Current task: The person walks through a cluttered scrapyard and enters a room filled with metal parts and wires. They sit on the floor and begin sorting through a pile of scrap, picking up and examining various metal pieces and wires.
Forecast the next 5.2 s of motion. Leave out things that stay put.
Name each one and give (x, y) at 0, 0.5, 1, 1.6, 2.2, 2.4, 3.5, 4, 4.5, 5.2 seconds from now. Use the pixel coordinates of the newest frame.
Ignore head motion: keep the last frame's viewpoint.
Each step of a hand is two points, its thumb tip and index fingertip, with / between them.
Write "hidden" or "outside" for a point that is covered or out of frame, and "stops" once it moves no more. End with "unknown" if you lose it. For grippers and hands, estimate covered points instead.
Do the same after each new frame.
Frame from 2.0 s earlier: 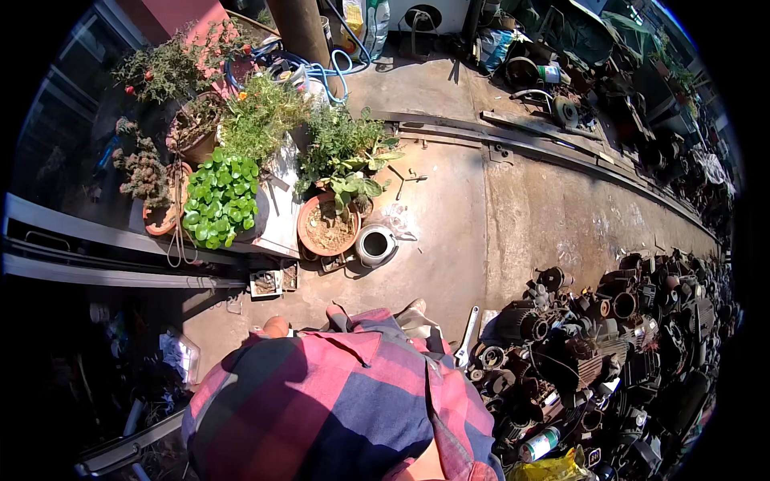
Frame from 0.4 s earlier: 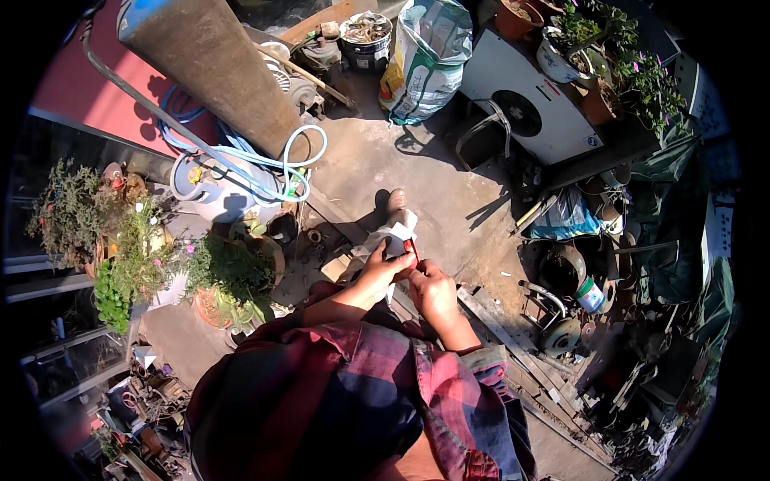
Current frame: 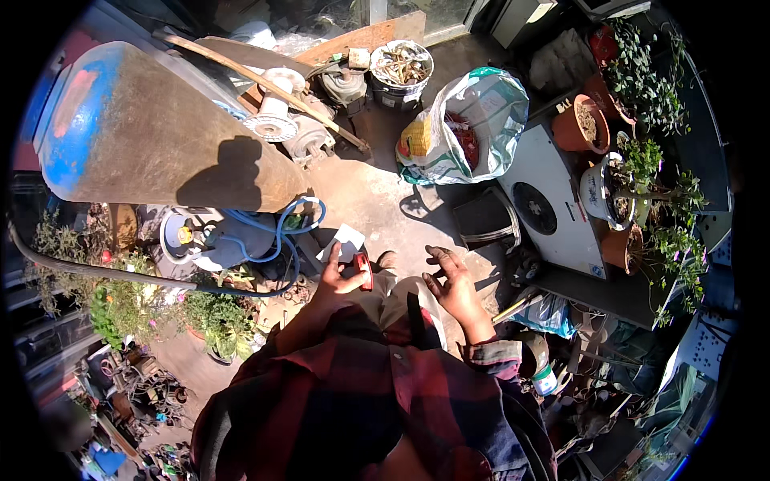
perforated coal briquette: (359, 58) (359, 58) (352, 66) (399, 48) (515, 357) (457, 418) hidden hidden outside outside
white paper card: (345, 242) (304, 194) (320, 210) (303, 169) (413, 201) (484, 264) (513, 435) (499, 447) (488, 465) (511, 475)
red round cap: (362, 267) (328, 206) (345, 209) (323, 182) (398, 226) (463, 279) (504, 435) (486, 449) (494, 464) (502, 479)
left hand: (365, 276)/(342, 246) (333, 204)/(299, 205) (350, 201)/(318, 221) (328, 184)/(296, 179) (396, 234)/(402, 194) (462, 288)/(478, 254) (499, 438)/(516, 431) (484, 452)/(502, 444) (475, 472)/(488, 462) outside/(513, 472)
right hand: (426, 278)/(429, 250) (367, 83)/(363, 64) (352, 66)/(346, 43) (400, 32)/(416, 24) (528, 387)/(526, 363) (462, 435)/(459, 427) (375, 480)/(354, 479) outside outside outside

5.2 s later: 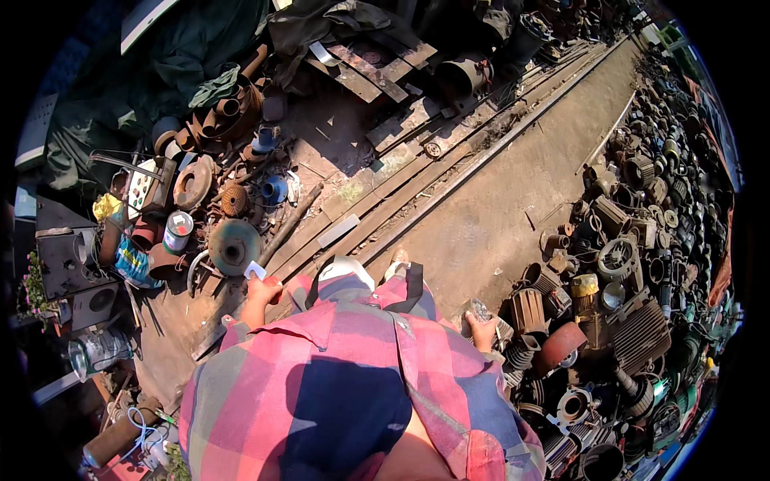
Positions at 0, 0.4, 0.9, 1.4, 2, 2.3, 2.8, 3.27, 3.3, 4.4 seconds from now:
perforated coal briquette: (478, 314) (469, 172) (395, 94) (379, 56) (370, 44) (370, 46) stops
white paper card: (255, 271) (248, 268) (237, 135) (228, 120) (248, 114) (246, 128) (250, 127) (288, 110) (289, 111) (304, 129)
red round cap: (273, 286) (269, 276) (250, 144) (237, 130) (258, 120) (256, 133) (261, 131) (297, 106) (297, 107) hidden
left hand: (280, 285)/(249, 268) (272, 269)/(246, 268) (253, 137)/(234, 140) (242, 120)/(224, 126) (261, 114)/(242, 120) (260, 129)/(241, 133) (263, 126)/(246, 132) (289, 107)/(292, 111) (289, 109)/(292, 113) (305, 120)/(306, 134)
right hand: (467, 315)/(488, 314) (463, 176)/(488, 168) (385, 97)/(417, 88) (371, 61)/(393, 49) (365, 50)/(381, 39) (364, 53)/(379, 40) (361, 51)/(369, 41) (298, 103)/(303, 110) (296, 104)/(302, 110) (353, 99)/(351, 101)

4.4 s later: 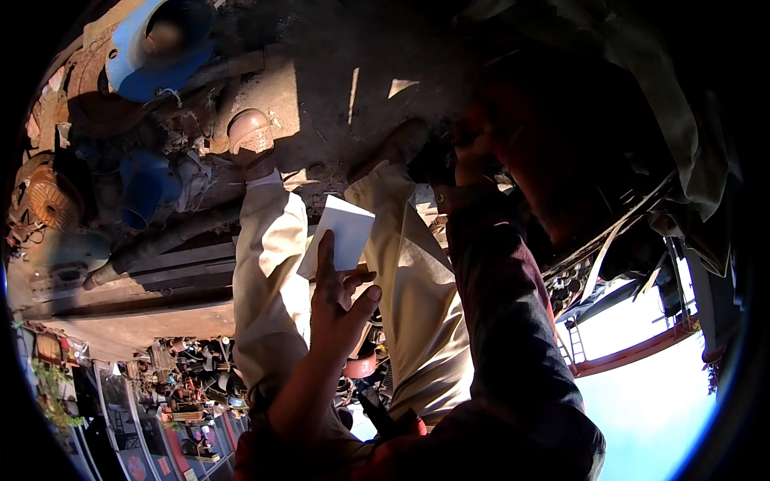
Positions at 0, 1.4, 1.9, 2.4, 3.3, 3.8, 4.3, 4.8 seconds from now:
white paper card: (342, 234) (359, 230) (363, 233) (285, 319) (344, 391) (299, 398) (266, 402) (204, 405)
left hand: (380, 291)/(332, 236) (391, 275)/(346, 235) (395, 281)/(350, 237) (287, 336)/(248, 305) (342, 394)/(337, 389) (301, 379)/(300, 378) (266, 403)/(262, 399) (220, 398)/(220, 394)
right hand: (487, 118)/(480, 108) (493, 108)/(488, 100) (485, 106)/(475, 97) (385, 329)/(374, 284) (454, 465)/(466, 467) (233, 445)/(238, 449) (180, 421)/(181, 424) (143, 422)/(138, 418)

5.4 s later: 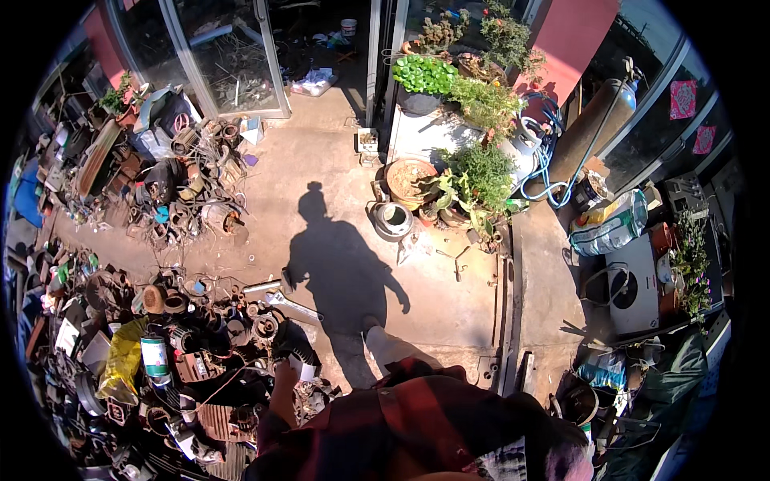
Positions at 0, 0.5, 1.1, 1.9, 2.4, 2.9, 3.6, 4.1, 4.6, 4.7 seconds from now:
white paper card: (306, 372) (276, 355) (241, 179) (245, 116) (283, 60) (283, 59) hidden hidden hidden hidden
left hand: (290, 370)/(285, 362) (273, 364)/(272, 363) (235, 182)/(234, 181) (245, 112)/(243, 114) (278, 59)/(280, 60) (281, 57)/(281, 60) (310, 45)/(305, 50) (319, 37)/(319, 39) (311, 29)/(312, 30) (310, 29)/(311, 31)
right hand: (474, 389)/(474, 389) (373, 189)/(372, 188) (346, 148)/(347, 151) (342, 79)/(343, 81) (353, 55)/(353, 56) (349, 37)/(351, 38) (364, 22)/(366, 24) (350, 22)/(350, 24) (327, 10)/(326, 12) (322, 11)/(321, 13)

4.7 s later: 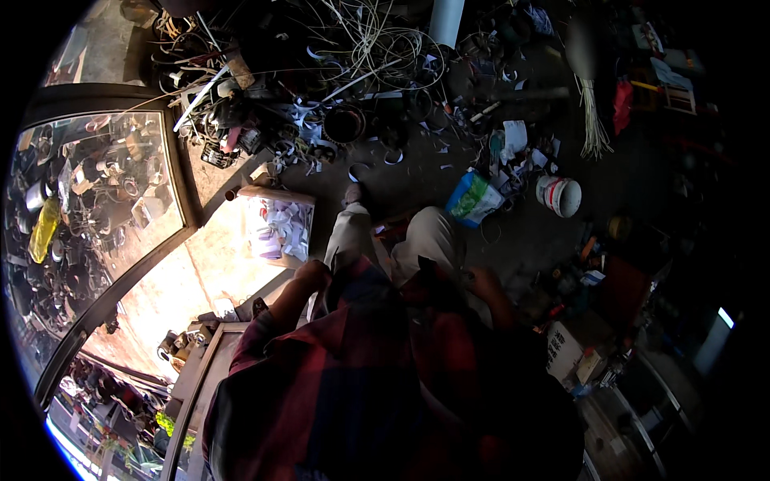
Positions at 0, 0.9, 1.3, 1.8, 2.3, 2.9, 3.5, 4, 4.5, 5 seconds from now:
small wooden folding stool: (393, 232) (393, 232) (402, 236) (397, 211) (390, 205) stops
left hand: (326, 281)/(325, 279) (396, 235)/(401, 231) (398, 244)/(396, 237) (408, 217)/(405, 219) (368, 203)/(366, 205) (358, 207)/(356, 207) (366, 139)/(366, 138) (371, 124)/(372, 120) (347, 103)/(349, 100) (333, 123)/(330, 115)
right hand: (464, 282)/(463, 273) (480, 197)/(475, 195) (417, 156)/(412, 152) (412, 127)/(408, 120) (417, 140)/(408, 131) (420, 149)/(414, 140) (390, 142)/(391, 138) (446, 120)/(446, 117) (525, 200)/(522, 198) (542, 172)/(542, 169)

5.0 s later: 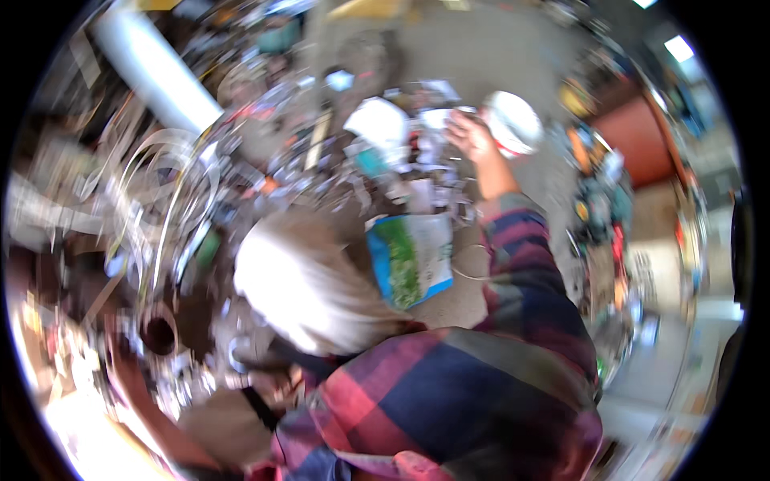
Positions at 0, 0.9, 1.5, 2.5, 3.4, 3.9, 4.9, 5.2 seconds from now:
dirty work glove: (193, 368) (193, 368) (187, 370) (318, 441) (177, 410) (99, 396) (102, 372) (99, 390)
left hand: (116, 341)/(114, 329) (181, 404)/(181, 402) (189, 375)/(187, 373) (316, 449)/(316, 448) (180, 420)/(174, 415) (109, 413)/(106, 413) (106, 386)/(104, 384) (108, 407)/(106, 409)
right hand: (457, 114)/(454, 112) (205, 344)/(185, 346) (194, 299)/(177, 294) (194, 301)/(181, 300) (189, 316)/(177, 311) (192, 309)/(180, 301) (180, 299)/(171, 288) (177, 305)/(168, 294)

